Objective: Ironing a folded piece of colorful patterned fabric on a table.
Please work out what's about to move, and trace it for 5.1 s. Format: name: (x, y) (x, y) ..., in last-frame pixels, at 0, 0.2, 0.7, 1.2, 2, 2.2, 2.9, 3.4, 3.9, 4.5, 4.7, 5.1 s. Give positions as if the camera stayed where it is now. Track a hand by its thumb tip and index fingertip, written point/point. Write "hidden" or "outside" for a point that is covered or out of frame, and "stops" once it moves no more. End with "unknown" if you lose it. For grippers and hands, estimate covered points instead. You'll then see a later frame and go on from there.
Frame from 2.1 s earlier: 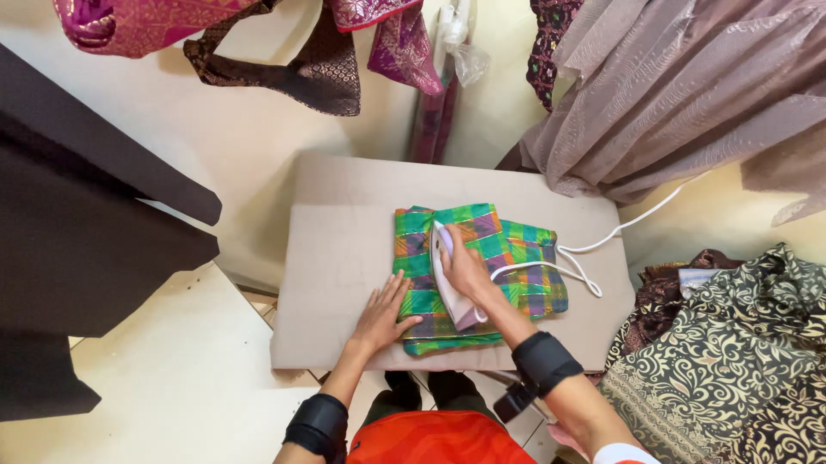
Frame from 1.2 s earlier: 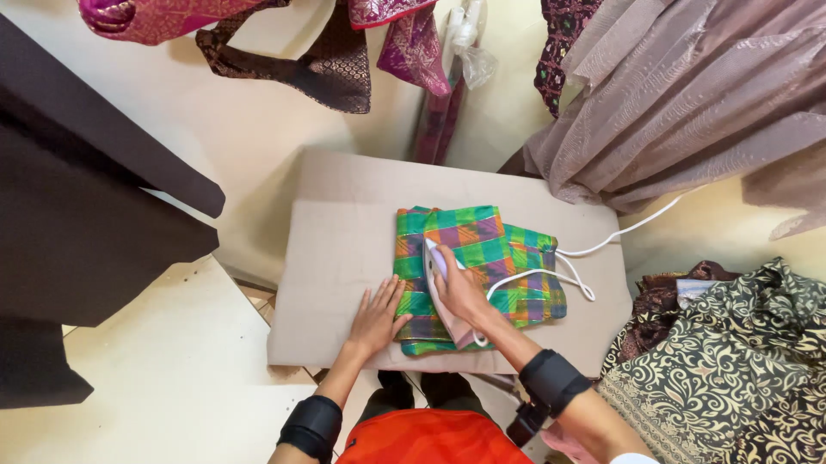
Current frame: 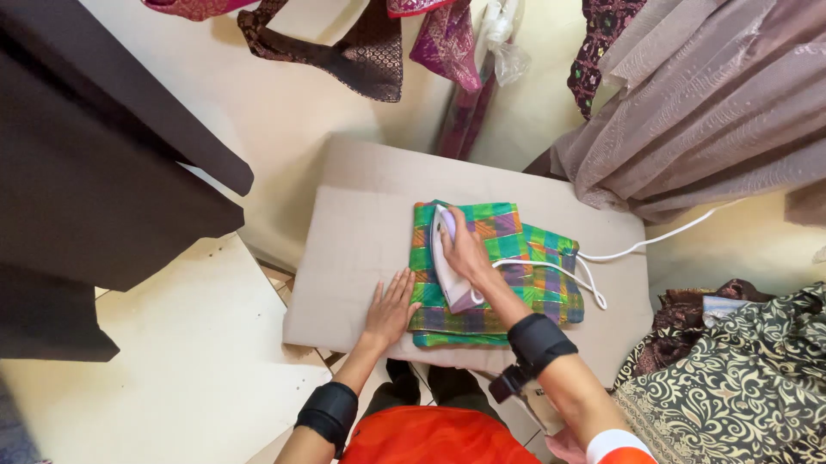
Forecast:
white and lilac iron: (450, 259) (450, 255) (445, 289) (436, 277) (441, 305) (451, 302) (469, 311) (469, 261) (474, 272) (482, 307) (486, 285) (484, 283)
left hand: (419, 305)/(411, 272) (416, 302)/(411, 273) (413, 300)/(414, 273) (409, 300)/(406, 271) (405, 298)/(399, 267) (412, 296)/(411, 267) (422, 307)/(417, 271) (419, 308)/(414, 272) (419, 311)/(414, 275) (414, 294)/(433, 258) stops
right hand: (442, 231)/(450, 206) (444, 225)/(454, 202) (441, 266)/(451, 240) (433, 253)/(444, 226) (434, 284)/(442, 256) (445, 285)/(454, 255) (463, 289)/(470, 259) (461, 236)/(468, 209) (472, 249)/(483, 222) (477, 288)/(487, 260) (484, 263)/(497, 234) (479, 261)/(489, 232)

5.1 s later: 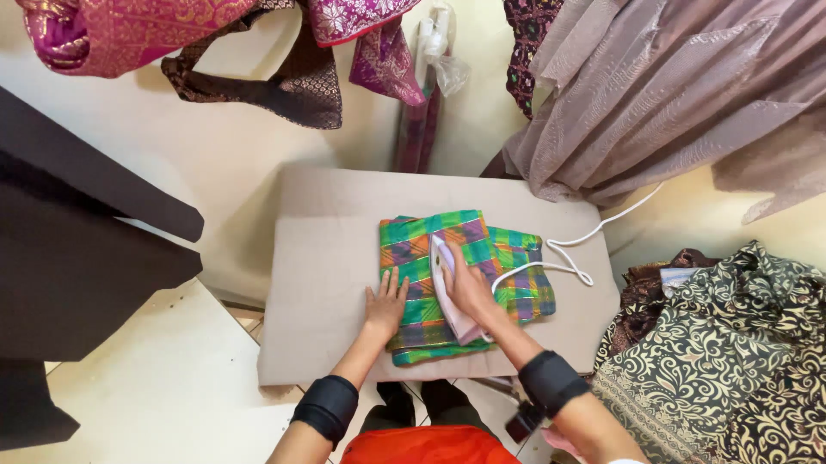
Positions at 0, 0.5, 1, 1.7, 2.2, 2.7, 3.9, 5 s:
white and lilac iron: (452, 290) (454, 268) (466, 315) (465, 270) (476, 280) (482, 292) (487, 294) (479, 265)
right hand: (444, 269)/(449, 239) (450, 246)/(458, 216) (457, 303)/(461, 273) (460, 246)/(469, 218) (473, 257)/(482, 228) (479, 272)/(486, 244) (483, 275)/(490, 246) (473, 239)/(481, 211)

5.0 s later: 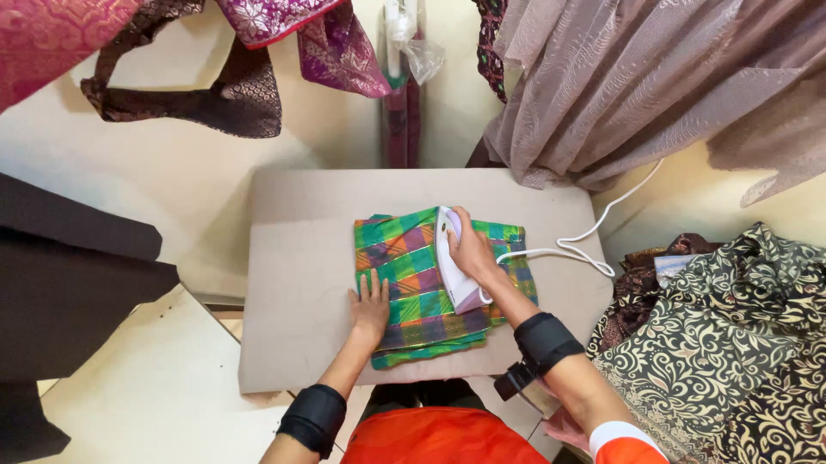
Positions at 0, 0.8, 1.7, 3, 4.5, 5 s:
white and lilac iron: (456, 259) (418, 260) (403, 260) (414, 308) (447, 299) (455, 279)
left hand: (380, 301)/(384, 278) (373, 307)/(385, 277) (375, 328)/(377, 273) (378, 326)/(372, 267) (370, 327)/(379, 264) (365, 317)/(380, 262)
right hand: (449, 233)/(456, 204) (410, 237)/(416, 210) (392, 233)/(396, 206) (403, 291)/(404, 260) (442, 280)/(449, 250) (451, 259)/(458, 230)

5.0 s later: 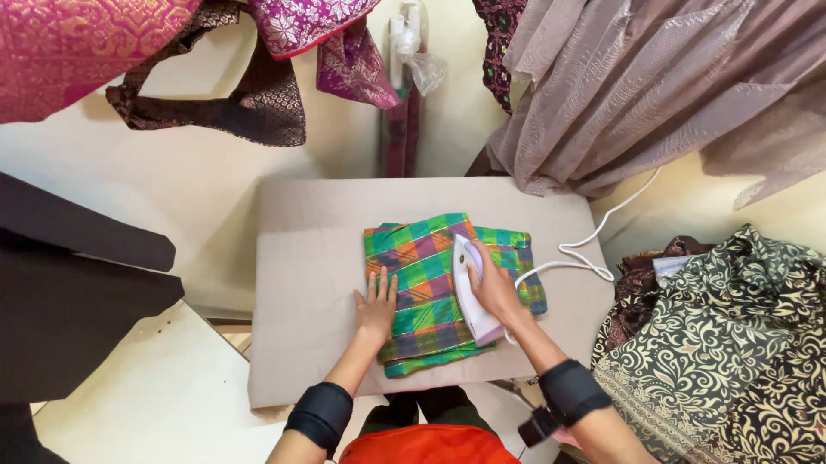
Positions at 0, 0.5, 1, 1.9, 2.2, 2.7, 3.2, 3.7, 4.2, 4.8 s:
white and lilac iron: (474, 289) (474, 282) (478, 315) (480, 315) (476, 288) (475, 295) (473, 286) (466, 304) (447, 263) (435, 291)
left hand: (380, 330)/(393, 274) (385, 308)/(393, 277) (379, 327)/(391, 276) (385, 307)/(392, 277) (383, 309)/(392, 276) (385, 309)/(394, 277) (383, 321)/(393, 277) (383, 314)/(394, 275) (381, 332)/(391, 275) (384, 324)/(392, 280)
right hand: (469, 269)/(474, 241) (471, 259)/(478, 231) (475, 297)/(481, 267) (478, 300)/(485, 268) (474, 267)/(483, 239) (473, 274)/(482, 245) (470, 263)/(478, 236) (463, 283)/(469, 255) (438, 236)/(444, 210) (426, 268)/(430, 238)

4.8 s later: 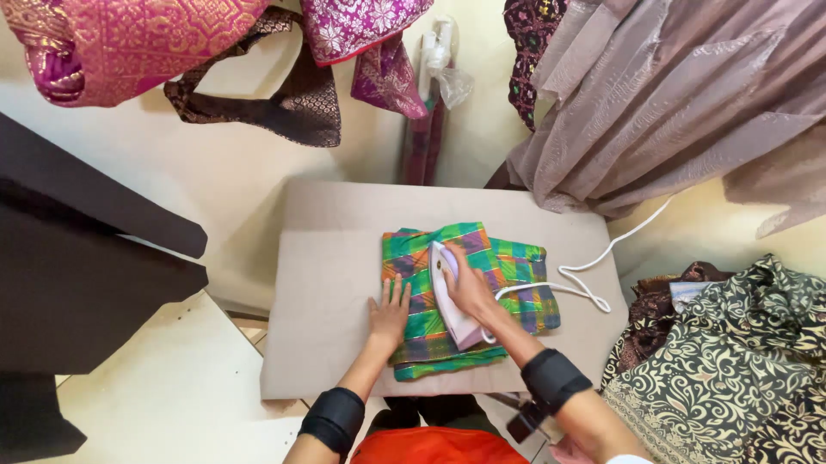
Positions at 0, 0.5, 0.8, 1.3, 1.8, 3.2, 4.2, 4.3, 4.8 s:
white and lilac iron: (452, 295) (443, 313) (447, 322) (428, 283) (430, 289) (466, 320) (615, 228) (614, 228) (607, 267)
left hand: (395, 326)/(407, 282) (393, 331)/(405, 278) (397, 328)/(405, 280) (401, 340)/(399, 278) (401, 345)/(397, 290) (391, 338)/(389, 289) (405, 303)/(376, 292) (404, 303)/(378, 301) (403, 303)/(379, 302)
right hand: (445, 272)/(450, 242) (434, 294)/(434, 265) (440, 306)/(442, 277) (420, 260)/(423, 232) (420, 268)/(424, 243) (458, 301)/(460, 273) (613, 237)/(637, 231) (612, 241)/(632, 236) (599, 283)/(616, 278)

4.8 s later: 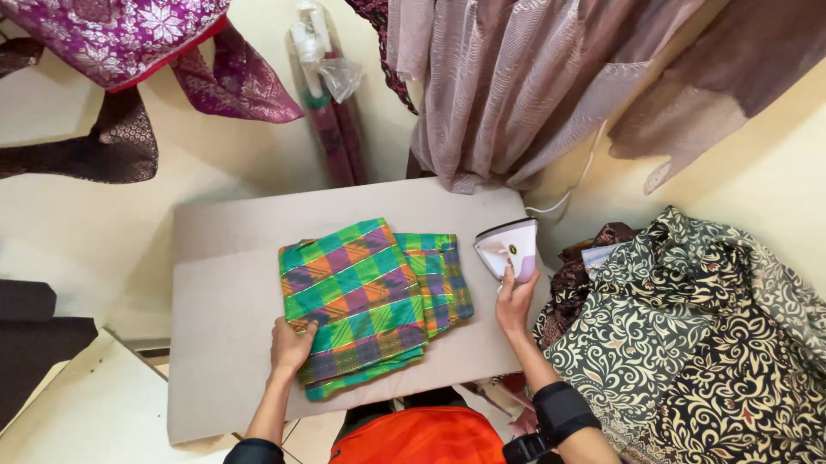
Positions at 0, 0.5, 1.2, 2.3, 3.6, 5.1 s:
white and lilac iron: (510, 251) (512, 257) (510, 262) (510, 262) (510, 262) (436, 280)
folded green plaid fabric: (372, 304) (375, 303) (369, 304) (376, 287) (416, 288) (418, 291)
left hand: (315, 321)/(293, 323) (317, 321)/(296, 322) (310, 318)/(287, 315) (374, 280)/(348, 264) (416, 316)/(400, 278) (396, 345)/(375, 287)
right hand: (510, 268)/(530, 259) (500, 292)/(515, 281) (435, 300)/(433, 282) (386, 293)/(387, 272) (437, 293)/(441, 263) (436, 258)/(448, 230)

